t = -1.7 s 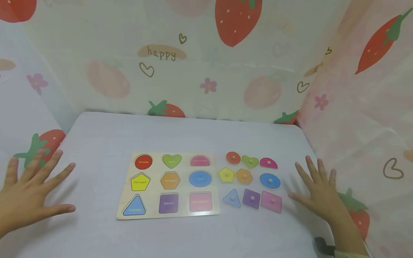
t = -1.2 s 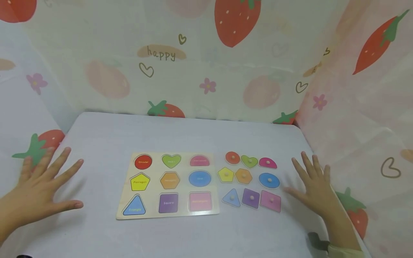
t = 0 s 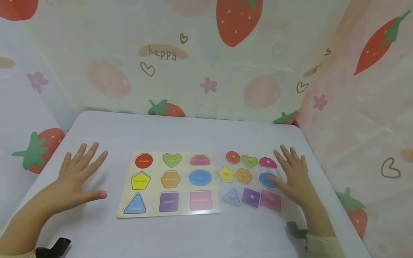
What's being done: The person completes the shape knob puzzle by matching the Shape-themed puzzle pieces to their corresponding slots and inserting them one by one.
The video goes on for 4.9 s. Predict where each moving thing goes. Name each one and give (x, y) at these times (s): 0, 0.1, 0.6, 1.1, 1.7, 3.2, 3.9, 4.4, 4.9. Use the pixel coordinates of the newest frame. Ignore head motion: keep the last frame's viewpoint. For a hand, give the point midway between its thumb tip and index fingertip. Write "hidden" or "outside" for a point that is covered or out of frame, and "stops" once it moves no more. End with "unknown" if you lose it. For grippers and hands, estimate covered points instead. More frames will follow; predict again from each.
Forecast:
left hand: (113, 171) (115, 171) (122, 172) (125, 173) (127, 178) (132, 187) stops
right hand: (264, 162) (263, 162) (257, 157) (249, 153) (245, 144) (231, 145) (227, 154) (227, 155) (226, 150)

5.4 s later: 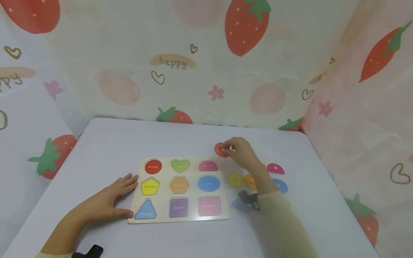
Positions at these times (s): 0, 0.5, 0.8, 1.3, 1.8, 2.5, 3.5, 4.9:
red circle knob puzzle piece: (221, 150) (200, 150) (186, 151) (168, 155) (155, 159) (151, 166) stops
right hand: (218, 148) (197, 148) (185, 149) (168, 152) (156, 155) (153, 161) (154, 162) (180, 162)

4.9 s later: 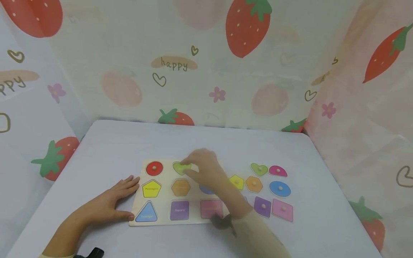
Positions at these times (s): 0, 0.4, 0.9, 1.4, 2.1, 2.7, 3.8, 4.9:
green heart knob puzzle piece: hidden hidden (259, 169) (259, 169) (259, 169) (258, 169) (251, 151) (211, 146)
right hand: (181, 164) (192, 163) (230, 146) (250, 154) (255, 166) (254, 167) (247, 150) (211, 146)

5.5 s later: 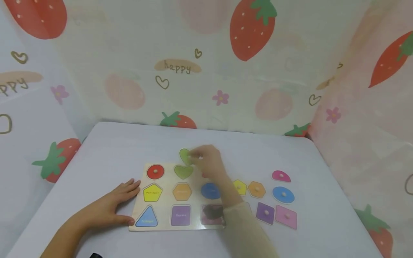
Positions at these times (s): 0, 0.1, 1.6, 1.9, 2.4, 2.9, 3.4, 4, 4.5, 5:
green heart knob puzzle piece: (187, 156) (185, 157) (182, 171) stops
right hand: (188, 154) (187, 155) (183, 166) (183, 167) (183, 167) (184, 167) (193, 166) (209, 164) (239, 152) (267, 153)

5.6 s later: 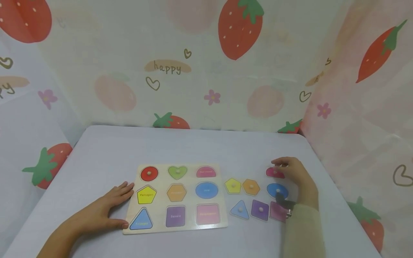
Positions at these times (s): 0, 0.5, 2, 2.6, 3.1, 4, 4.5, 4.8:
magenta semicircle knob puzzle piece: (275, 173) (275, 172) (250, 145) (225, 148) (210, 160) (205, 171) stops
right hand: (267, 163) (266, 169) (246, 144) (222, 148) (208, 158) (203, 166) stops

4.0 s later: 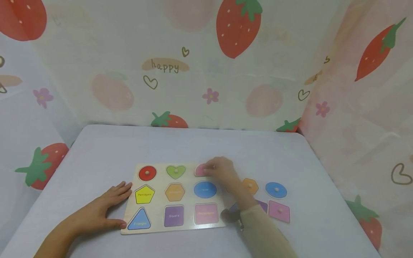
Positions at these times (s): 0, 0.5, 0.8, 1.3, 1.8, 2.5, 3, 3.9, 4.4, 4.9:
yellow pentagon knob puzzle piece: (231, 185) (231, 185) (231, 185) (231, 185) (231, 185) (231, 185) (232, 185) (232, 184) (221, 169) (197, 167)
right hand: (202, 166) (201, 167) (201, 167) (201, 169) (214, 171) (226, 174) (227, 178) (226, 178) (216, 166) (192, 165)

